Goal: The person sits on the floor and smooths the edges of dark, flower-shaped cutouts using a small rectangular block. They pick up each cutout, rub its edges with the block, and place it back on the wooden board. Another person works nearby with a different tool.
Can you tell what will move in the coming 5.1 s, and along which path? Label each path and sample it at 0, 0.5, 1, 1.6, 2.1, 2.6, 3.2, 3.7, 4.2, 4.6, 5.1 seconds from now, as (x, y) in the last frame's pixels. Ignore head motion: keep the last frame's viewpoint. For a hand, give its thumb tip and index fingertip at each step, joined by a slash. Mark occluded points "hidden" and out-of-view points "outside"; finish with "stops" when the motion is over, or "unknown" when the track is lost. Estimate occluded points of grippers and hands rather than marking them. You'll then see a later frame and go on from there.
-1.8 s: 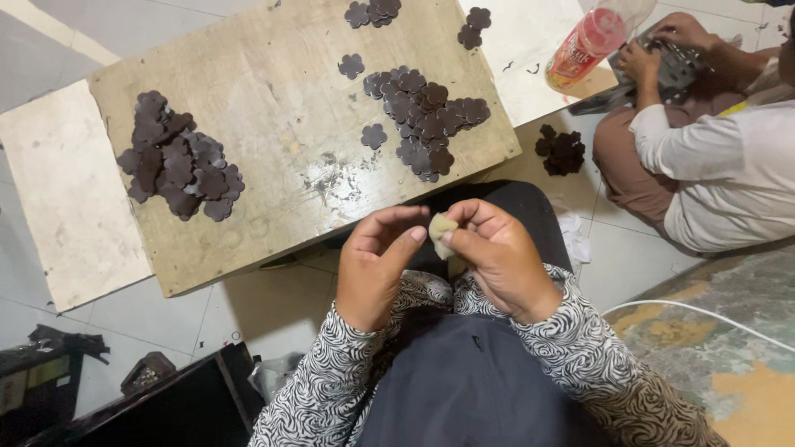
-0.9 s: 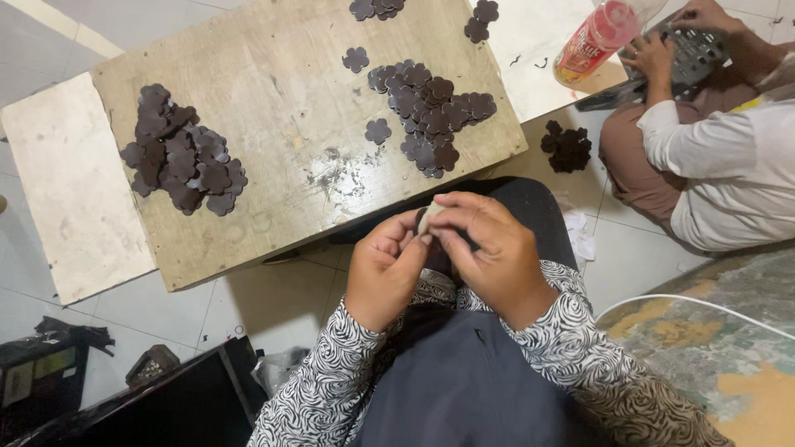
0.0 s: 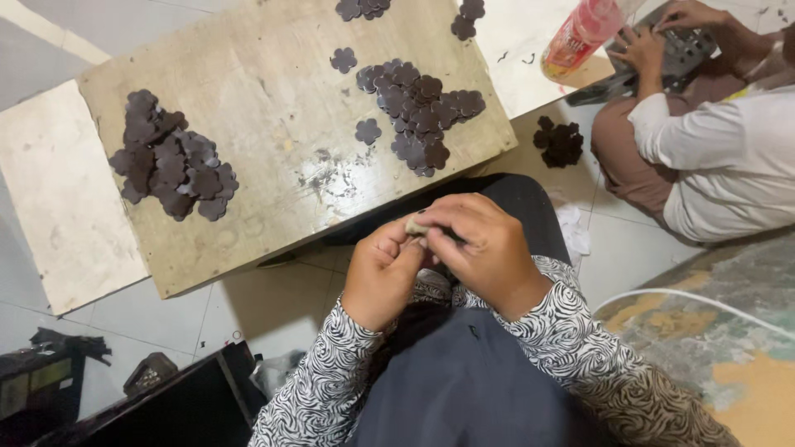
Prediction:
small pale yellow sponge block: (416, 226) (448, 203) (439, 206) (415, 234) (443, 212) (447, 203) (428, 228) (439, 218) (438, 203) (450, 196) (444, 206)
left hand: (425, 238)/(441, 224) (417, 235)/(430, 214) (422, 232)/(435, 216) (423, 238)/(436, 218) (409, 228)/(422, 204) (396, 218)/(412, 195) (406, 216)/(418, 196) (418, 224)/(420, 207) (411, 222)/(419, 198) (418, 228)/(426, 200) (394, 216)/(423, 206)
right hand: (431, 227)/(426, 213) (454, 206)/(453, 193) (455, 216)/(449, 194) (429, 244)/(421, 225) (448, 222)/(441, 201) (453, 214)/(452, 196) (431, 236)/(429, 220) (441, 226)/(437, 212) (450, 210)/(450, 195) (458, 207)/(453, 190) (451, 218)/(448, 201)

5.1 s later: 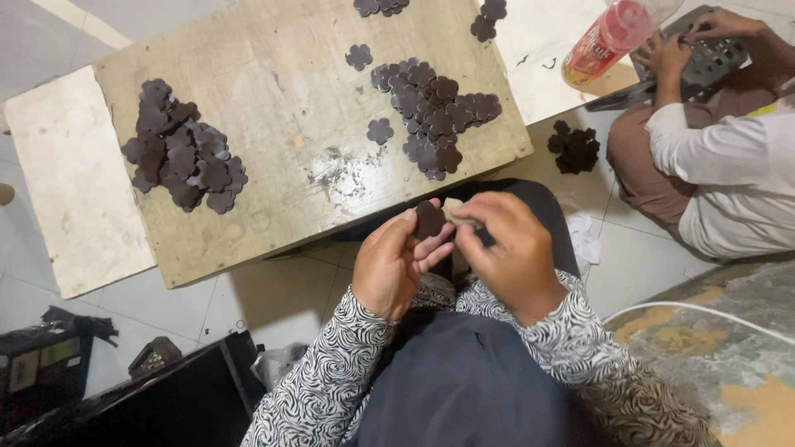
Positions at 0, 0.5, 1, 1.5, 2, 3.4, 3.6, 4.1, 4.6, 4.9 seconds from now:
small pale yellow sponge block: (456, 210) (501, 206) (499, 200) (496, 202) (498, 204) (454, 196) (453, 194) (448, 195) (449, 196) (443, 195)
dark brown flower-shaped cutout: (427, 220) (350, 186) hidden hidden hidden hidden hidden hidden hidden hidden
dark brown flower-shaped cutout: (380, 130) (380, 130) (380, 130) (380, 130) (380, 130) (365, 143) (372, 142) (383, 138) (387, 158) (401, 181)
left hand: (404, 217)/(434, 208) (334, 182)/(347, 183) (278, 188)/(210, 178) (232, 177)/(197, 163) (395, 162)/(355, 137) (373, 154)/(352, 129) (375, 150)/(367, 130) (385, 145)/(383, 133) (389, 162)/(386, 153) (402, 185)/(403, 176)
right hand: (462, 222)/(460, 206) (503, 203)/(505, 195) (504, 201)/(504, 193) (502, 200)/(502, 191) (505, 202)/(503, 193) (463, 194)/(463, 183) (460, 192)/(460, 183) (458, 187)/(459, 182) (457, 178)/(450, 172) (448, 175)/(444, 171)

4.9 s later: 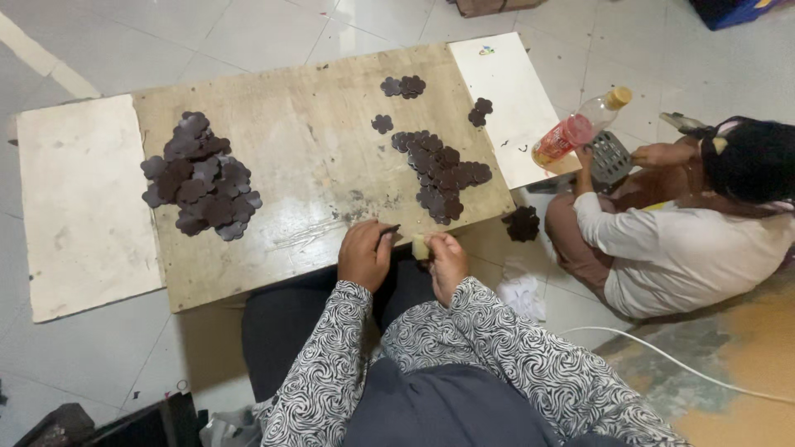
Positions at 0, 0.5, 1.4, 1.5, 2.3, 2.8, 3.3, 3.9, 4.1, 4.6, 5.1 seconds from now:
small pale yellow sponge block: (420, 247) (395, 262) (381, 270) (377, 271) (390, 258) (391, 259) (380, 255) (399, 253) (405, 252) (373, 268) (364, 264)
dark brown flower-shaped cutout: (390, 231) (380, 235) (363, 239) (360, 240) (363, 234) (365, 236) (404, 268) (393, 267) (389, 267) hidden hidden
left hand: (388, 235)/(388, 227) (376, 238)/(378, 231) (361, 242)/(365, 233) (356, 241)/(358, 232) (356, 234)/(358, 230) (359, 246)/(365, 228) (389, 268)/(401, 265) (388, 254)/(394, 256) (371, 257)/(383, 242) (381, 277)/(393, 257) (377, 282)/(391, 261)
right hand: (426, 230)/(421, 226) (398, 247)/(393, 247) (384, 254)/(379, 253) (378, 256)/(373, 256) (394, 241)/(389, 241) (397, 245)/(391, 245) (385, 254)/(385, 248) (398, 248)/(395, 249) (415, 245)/(411, 245) (393, 284)/(385, 266) (383, 286)/(373, 268)

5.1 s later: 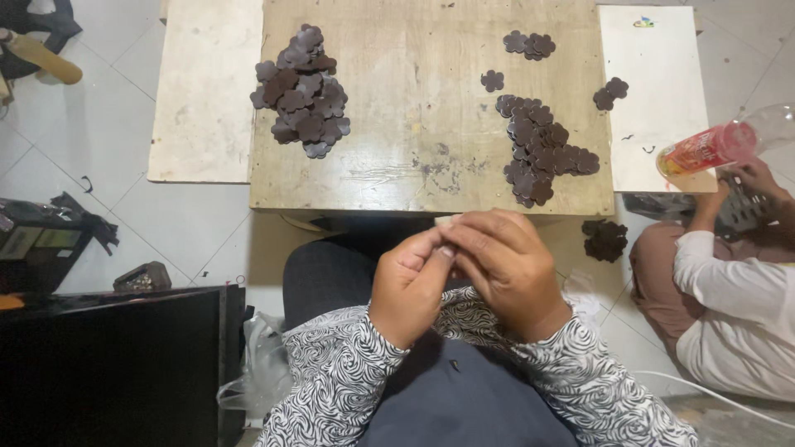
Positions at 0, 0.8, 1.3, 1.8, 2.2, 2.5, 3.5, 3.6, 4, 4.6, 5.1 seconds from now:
small pale yellow sponge block: (445, 222) (456, 241) (468, 234) (457, 243) (470, 237) (496, 221) outside outside outside (793, 119) outside
dark brown flower-shaped cutout: hidden (445, 239) (440, 238) (443, 235) (442, 244) (432, 237) (407, 157) stops
clear plastic bottle with red label and yellow cap: (733, 142) (733, 142) (733, 142) (733, 142) (733, 142) (733, 142) (733, 142) (733, 142) (736, 147) (729, 144) (746, 162)
left hand: (450, 245)/(470, 229) (441, 250)/(456, 225) (434, 243)/(449, 228) (438, 245)/(453, 229) (450, 247)/(451, 235) (437, 248)/(438, 237) (407, 158)/(401, 152) (407, 160)/(402, 153) (407, 160)/(404, 154) (410, 157)/(405, 151) (409, 155)/(405, 147)
right hand: (456, 250)/(453, 228) (463, 262)/(462, 241) (469, 255)/(469, 239) (464, 267)/(461, 248) (482, 250)/(483, 224) (505, 226)/(509, 215) outside outside (782, 123)/outside (766, 120)/outside outside

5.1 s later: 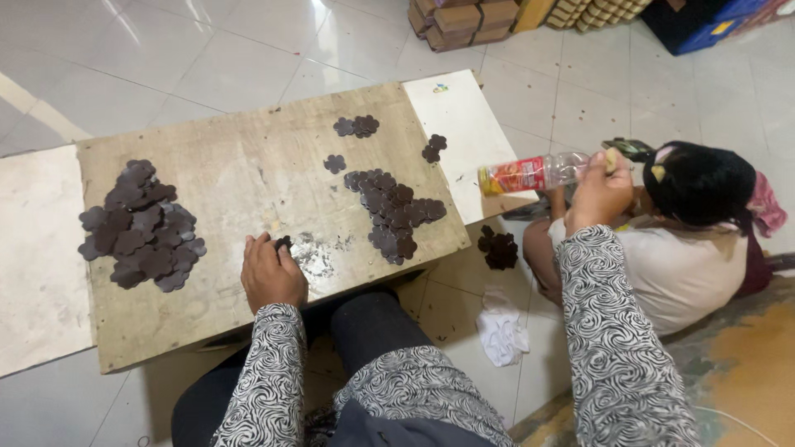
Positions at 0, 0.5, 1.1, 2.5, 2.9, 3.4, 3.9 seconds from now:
small pale yellow sponge block: (610, 159) hidden hidden hidden hidden (532, 112) (526, 116)
clear plastic bottle with red label and yellow cap: (542, 173) (551, 162) (544, 164) (566, 140) (508, 149) (501, 146) (497, 149)
right hand: (603, 147)/(607, 142) (554, 177)/(540, 167) (548, 175)/(522, 167) (559, 162)/(550, 155) (578, 130)/(566, 128) (521, 112)/(533, 95) (514, 123)/(528, 98)

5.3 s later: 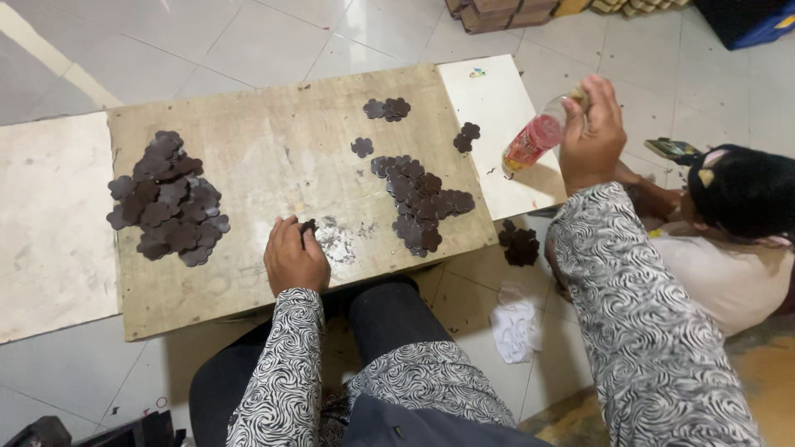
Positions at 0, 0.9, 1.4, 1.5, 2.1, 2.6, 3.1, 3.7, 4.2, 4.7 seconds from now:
small pale yellow sponge block: (579, 97) (611, 107) (556, 145) (498, 187) hidden hidden hidden (312, 342) (353, 286) (316, 330)
dark brown flower-shaped cutout: (307, 227) (308, 225) (306, 224) (304, 230) hidden hidden (321, 308) (316, 306) (332, 310) hidden
left hand: (307, 230)/(302, 223) (307, 225)/(303, 218) (307, 219)/(299, 209) (307, 229)/(303, 221) (318, 308)/(334, 286) (320, 319)/(338, 300) (319, 324)/(333, 293) (312, 317)/(331, 293) (327, 321)/(342, 295) (331, 331)/(341, 297)
right hand: (570, 100)/(585, 82) (622, 95)/(632, 83) (587, 139)/(567, 130) (525, 174)/(506, 167) (322, 317)/(301, 303) (328, 327)/(303, 315) (353, 316)/(333, 305) (341, 334)/(327, 330) (344, 299)/(346, 279) (324, 324)/(328, 301)

